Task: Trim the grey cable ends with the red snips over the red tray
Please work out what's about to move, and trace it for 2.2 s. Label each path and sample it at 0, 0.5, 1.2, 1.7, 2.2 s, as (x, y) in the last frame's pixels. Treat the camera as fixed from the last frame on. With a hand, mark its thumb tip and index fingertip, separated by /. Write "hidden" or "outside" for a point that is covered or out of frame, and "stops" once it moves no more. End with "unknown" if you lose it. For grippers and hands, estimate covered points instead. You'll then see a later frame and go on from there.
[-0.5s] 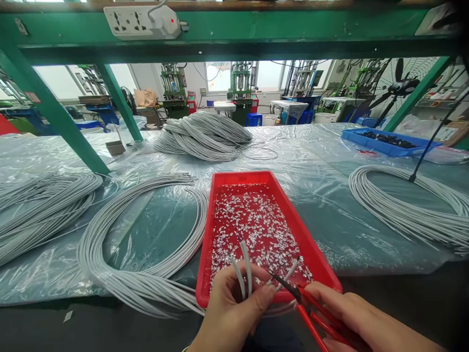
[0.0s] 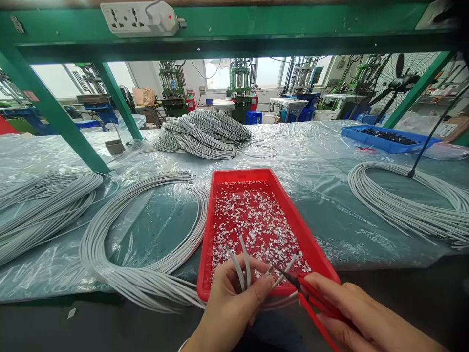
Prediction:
red-handled snips: hidden (346, 282) (347, 273) (360, 295) (376, 320)
bunch of grey cable ends: (248, 277) (266, 301) (260, 292) (260, 300) (267, 302)
left hand: (279, 271)/(267, 273) (296, 326)/(308, 346) (284, 289)/(275, 286) (299, 303)/(284, 306) (294, 312)/(291, 314)

